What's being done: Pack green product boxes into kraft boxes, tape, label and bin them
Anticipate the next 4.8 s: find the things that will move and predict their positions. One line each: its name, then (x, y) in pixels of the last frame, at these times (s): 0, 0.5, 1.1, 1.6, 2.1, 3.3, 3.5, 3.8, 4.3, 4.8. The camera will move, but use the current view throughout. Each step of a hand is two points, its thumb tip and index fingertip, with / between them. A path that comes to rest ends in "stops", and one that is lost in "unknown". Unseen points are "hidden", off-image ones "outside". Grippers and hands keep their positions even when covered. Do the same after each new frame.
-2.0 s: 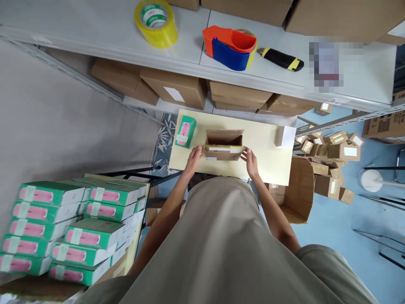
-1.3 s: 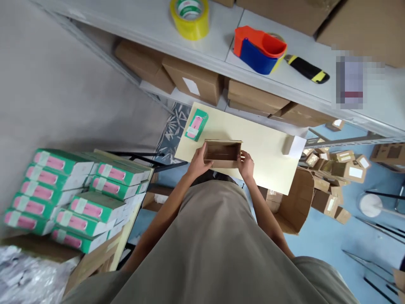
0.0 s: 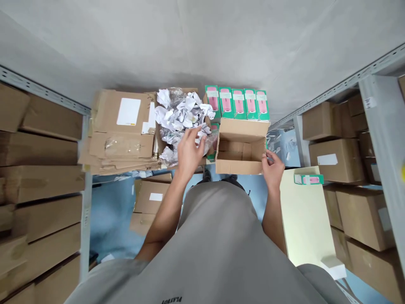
kraft shipping box: (241, 147) (240, 147) (240, 145) (245, 149) (295, 184) (312, 214) (312, 214) (312, 214) (312, 214) (309, 211)
green product box: (309, 179) (309, 179) (309, 179) (309, 179) (309, 179) (310, 177) (307, 175) (319, 180) (324, 219) (310, 211)
crumpled white paper: (201, 135) (223, 125) (222, 146) (246, 156) (271, 166) (295, 196) (295, 196) (295, 196) hidden hidden
crumpled white paper: hidden (208, 106) (208, 112) (254, 134) (285, 177) hidden hidden (323, 221) hidden hidden
left hand: (208, 136)/(206, 128) (219, 120)/(216, 117) (216, 116)/(216, 110) (259, 142)/(258, 128) (289, 174)/(299, 158) (302, 184)/(306, 172) (299, 182)/(300, 171) (309, 185)/(312, 176) (314, 207)/(326, 210) (305, 199)/(314, 202)
right hand: (264, 154)/(263, 150) (263, 152)/(262, 148) (265, 148)/(262, 144) (267, 151)/(264, 147) (303, 204)/(297, 200) unknown

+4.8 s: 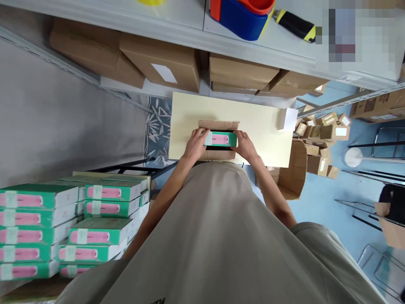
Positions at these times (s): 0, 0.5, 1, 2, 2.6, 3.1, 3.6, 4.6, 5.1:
kraft shipping box: (220, 142) (218, 142) (161, 170) (56, 285) (54, 288) (52, 288) (49, 292) (190, 153) (211, 133)
green product box: (221, 139) (218, 141) (159, 172) (64, 278) (63, 278) (67, 276) (66, 277) (191, 152) (210, 136)
crumpled white paper: hidden hidden hidden hidden outside (67, 267) (65, 267) (197, 145) (218, 132)
crumpled white paper: hidden hidden hidden hidden hidden hidden outside (187, 149) (208, 135)
left hand: (203, 144)/(211, 131) (198, 146)/(199, 144) (145, 191)/(146, 188) outside outside outside outside (176, 156)/(174, 147) (196, 140)/(191, 136)
right hand: (233, 147)/(230, 133) (237, 146)/(237, 146) (189, 159)/(193, 162) (68, 254)/(77, 252) (69, 252)/(79, 249) (71, 250)/(81, 247) (68, 253)/(82, 246) (212, 151)/(213, 155) (229, 143)/(233, 136)

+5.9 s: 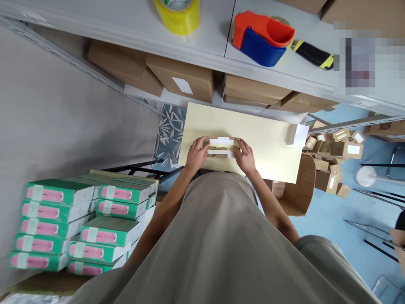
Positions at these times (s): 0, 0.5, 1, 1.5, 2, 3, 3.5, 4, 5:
orange and blue tape dispenser: (263, 38) (254, 38) (237, 114) (225, 147) (223, 162) (228, 161) (233, 149) (232, 149) (265, 151)
left hand: (207, 151)/(212, 145) (242, 60)/(248, 48) (221, 136)/(222, 133) (217, 161)/(217, 160) (214, 152)/(212, 151) (198, 151)/(198, 154) (189, 142)/(188, 146) (203, 141)/(201, 138) (218, 142)/(216, 132)
right hand: (235, 153)/(231, 148) (254, 50)/(264, 29) (234, 125)/(233, 120) (221, 158)/(221, 152) (224, 170)/(230, 165) (225, 165)/(239, 164) (227, 151)/(239, 152) (227, 151)/(231, 147) (258, 155)/(269, 155)

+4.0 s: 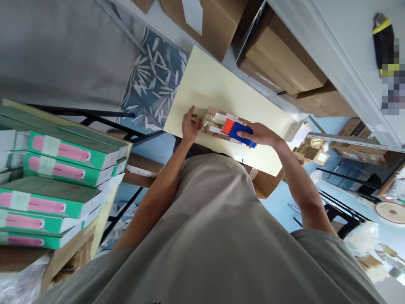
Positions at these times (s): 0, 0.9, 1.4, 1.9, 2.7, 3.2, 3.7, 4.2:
kraft shipping box: (221, 124) (233, 130) (233, 131) (228, 129) (232, 126) stops
orange and blue tape dispenser: (239, 133) (269, 144) (259, 138) (259, 138) (259, 138) (256, 135) (245, 182) (250, 195)
left hand: (206, 112)/(202, 107) (225, 119)/(223, 105) (225, 119)/(223, 106) (217, 121)/(205, 107) (210, 131)/(203, 117) (220, 159)/(218, 153) (240, 186)/(237, 177) (243, 194)/(239, 191)
right hand: (235, 134)/(236, 130) (262, 146)/(270, 149) (250, 137)/(252, 138) (250, 132)/(252, 131) (244, 145)/(247, 136) (253, 143)/(254, 137) (248, 190)/(248, 181) (249, 199)/(251, 189)

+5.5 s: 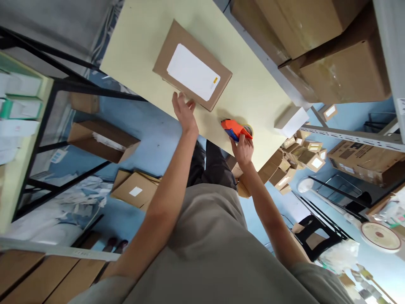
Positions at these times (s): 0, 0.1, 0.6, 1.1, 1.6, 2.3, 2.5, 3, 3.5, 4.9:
kraft shipping box: (192, 68) (194, 67) (206, 71) (204, 73) (205, 82) (201, 83) (201, 86) (198, 85) (208, 67) (200, 79)
orange and blue tape dispenser: (237, 130) (236, 132) (233, 143) (235, 105) (204, 123) (220, 118) (218, 124) (239, 102) (261, 63) hidden
left hand: (184, 91)/(178, 85) (196, 87)/(185, 80) (201, 91)/(192, 77) (196, 88)/(186, 64) (220, 95)/(210, 57) (212, 110)/(219, 88) (206, 118)/(218, 104) (206, 116)/(216, 103) (237, 80)/(237, 45) (203, 116)/(200, 96)
right hand: (231, 137)/(236, 133) (231, 138)/(236, 134) (229, 149)/(233, 146) (235, 113)/(236, 103) (205, 131)/(202, 125) (219, 126)/(219, 119) (225, 130)/(221, 127) (235, 105)/(238, 104) (255, 71)/(256, 72) (211, 93)/(202, 98)

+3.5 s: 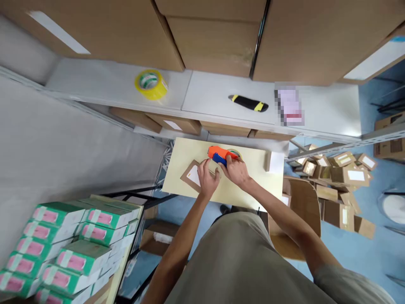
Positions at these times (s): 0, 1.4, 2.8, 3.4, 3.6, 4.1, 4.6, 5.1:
kraft shipping box: (199, 176) (199, 178) (225, 183) (231, 176) (231, 175) (238, 174) stops
orange and blue tape dispenser: (223, 156) (208, 96) stops
left hand: (216, 168)/(210, 156) (213, 189)/(208, 178) (214, 179)/(214, 181) (220, 185)/(219, 175) (219, 186)/(220, 177) (227, 176)/(222, 173) (232, 181)/(226, 176) (235, 168)/(230, 161)
right hand: (220, 162)/(224, 158) (213, 173)/(211, 177) (235, 185)/(235, 193) (247, 192)/(246, 177) (249, 191)/(248, 178) (257, 181)/(255, 176) (256, 184)/(255, 176) (266, 172)/(265, 166)

